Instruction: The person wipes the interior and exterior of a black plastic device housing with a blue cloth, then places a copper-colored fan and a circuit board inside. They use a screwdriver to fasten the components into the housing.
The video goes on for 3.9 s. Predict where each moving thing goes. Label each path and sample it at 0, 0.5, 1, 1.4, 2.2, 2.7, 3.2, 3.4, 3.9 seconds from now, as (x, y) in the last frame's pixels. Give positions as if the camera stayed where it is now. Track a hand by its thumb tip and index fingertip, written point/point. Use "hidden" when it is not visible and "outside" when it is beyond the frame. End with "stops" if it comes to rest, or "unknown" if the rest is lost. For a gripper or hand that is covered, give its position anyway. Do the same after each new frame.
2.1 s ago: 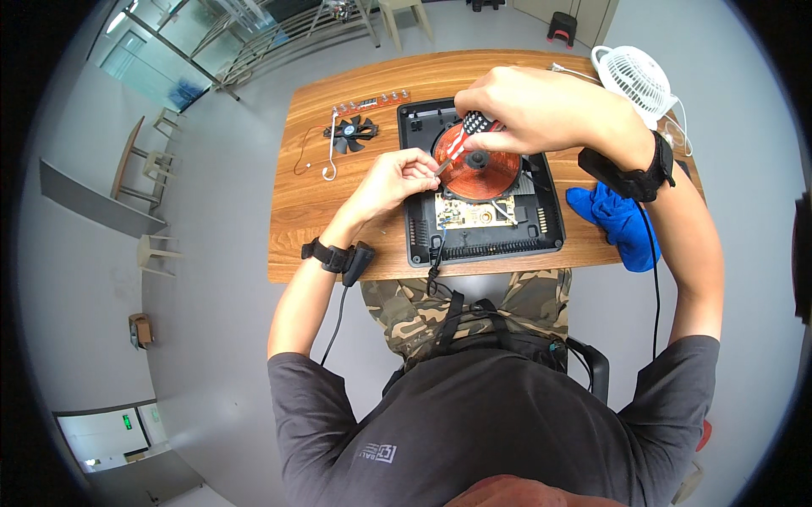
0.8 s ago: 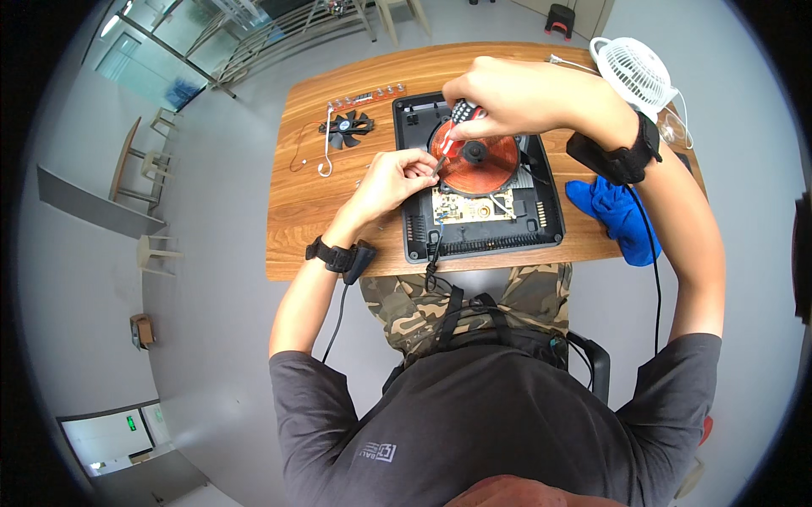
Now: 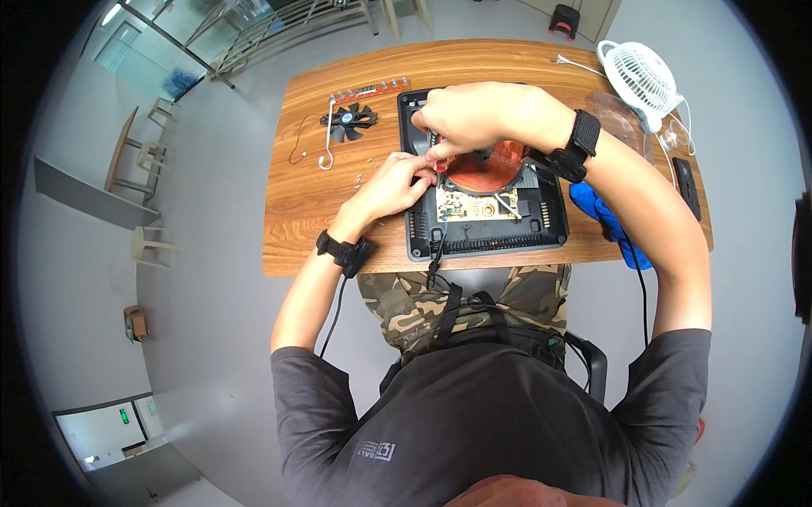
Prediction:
screwdriver with stars-and-stripes handle: (438, 150) (437, 151) (434, 150) (436, 166) (422, 161) (423, 157) (422, 151) (420, 153) (422, 146)
left hand: (428, 178)/(437, 166) (432, 181)/(433, 176) (430, 180)/(433, 170) (429, 176)/(425, 167) (436, 174)/(427, 161) (434, 171)/(420, 161) (429, 171)/(419, 162) (439, 165)/(427, 159) (432, 170)/(417, 160)
right hand: (436, 157)/(442, 130) (436, 159)/(442, 131) (433, 161)/(441, 132) (428, 158)/(445, 139) (421, 157)/(435, 147) (421, 159)/(433, 143) (418, 156)/(424, 132) (417, 156)/(432, 140) (422, 155)/(432, 137)

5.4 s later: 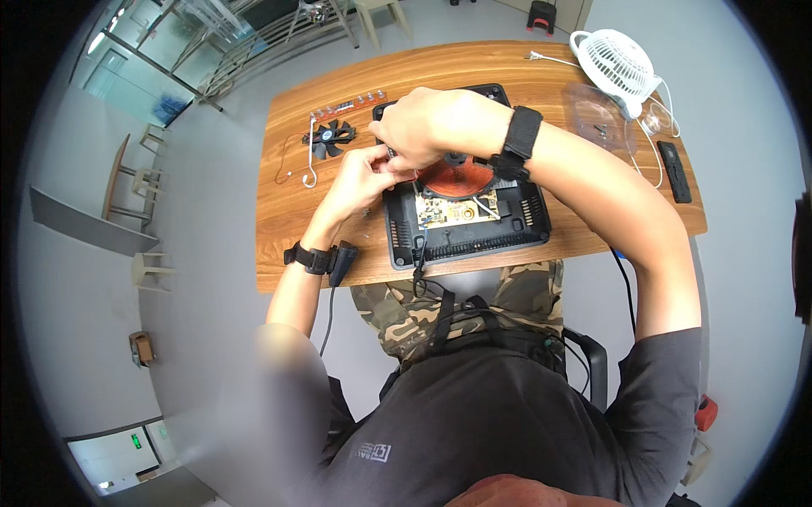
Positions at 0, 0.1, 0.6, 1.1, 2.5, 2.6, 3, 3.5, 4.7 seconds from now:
screwdriver with stars-and-stripes handle: (395, 157) (394, 160) (393, 161) (398, 170) (400, 175) (400, 175) (404, 173) (396, 161) (326, 211)
left hand: (410, 174)/(409, 167) (408, 175)/(407, 168) (412, 181)/(410, 174) (408, 175)/(408, 164) (410, 183)/(410, 152) (411, 183)/(413, 156) (412, 181)/(412, 168) (412, 175)/(407, 165) (336, 215)/(320, 220)
right hand: (395, 163)/(404, 140) (403, 166)/(410, 146) (402, 161)/(413, 149) (406, 169)/(407, 155) (399, 173)/(411, 158) (395, 172)/(408, 157) (395, 172)/(413, 153) (395, 168)/(410, 151) (507, 157)/(517, 141)

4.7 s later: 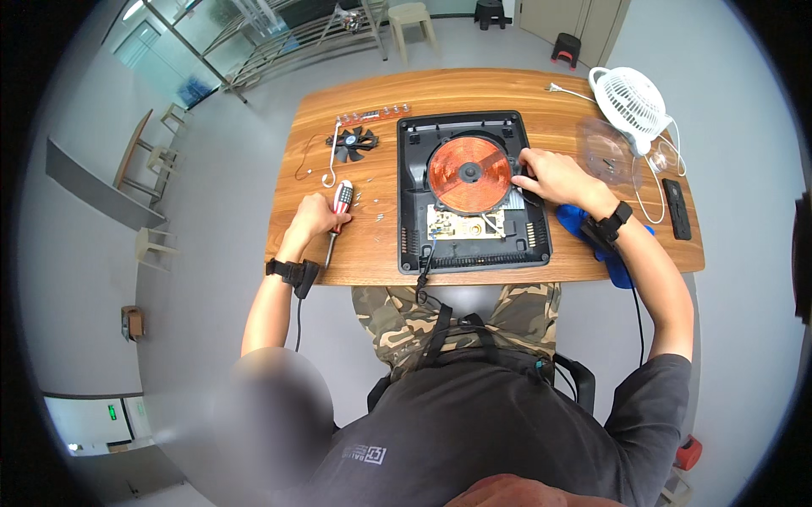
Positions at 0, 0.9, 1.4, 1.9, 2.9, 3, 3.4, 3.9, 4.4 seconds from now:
round copper coil disc: (469, 172) (480, 171) (480, 172) (482, 175) (475, 185) (475, 186) (480, 196) stops
left hand: (348, 219)/(332, 221) (360, 206)/(347, 194) (431, 221)/(425, 211) (437, 221)/(425, 217) (438, 230)/(427, 231) (439, 233)/(427, 233) (445, 244)/(431, 242) (453, 251)/(438, 245) (447, 252)/(439, 246)
right hand: (516, 181)/(527, 167) (514, 191)/(510, 154) (512, 187)/(506, 155) (513, 187)/(507, 157) (515, 188)/(501, 166) (515, 187)/(501, 166) (512, 189)/(498, 171) (511, 177)/(494, 160) (506, 175)/(492, 160)

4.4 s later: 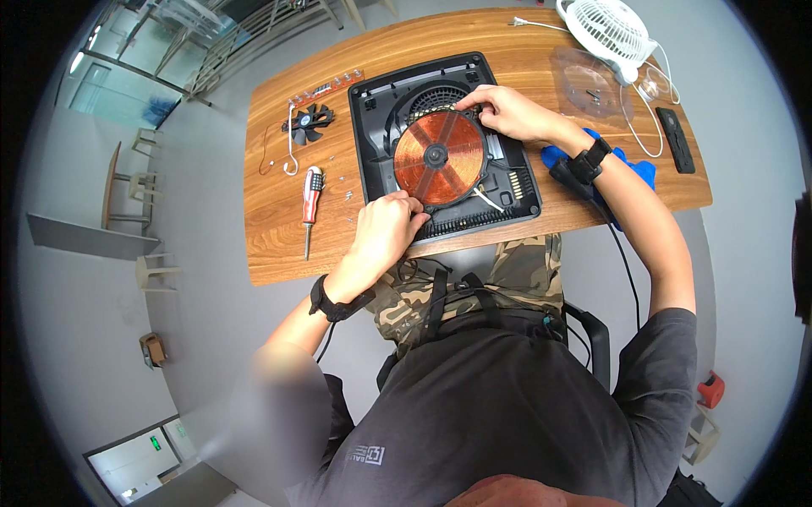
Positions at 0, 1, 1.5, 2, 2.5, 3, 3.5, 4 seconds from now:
left hand: (425, 219)/(417, 213) (416, 213)/(406, 202) (429, 224)/(423, 162) (427, 223)/(427, 165) (429, 222)/(426, 165) (432, 225)/(431, 165) stops
right hand: (478, 123)/(460, 109) (488, 130)/(474, 113) (487, 138)/(470, 122) (487, 136)/(481, 127) (487, 135)/(482, 127) stops

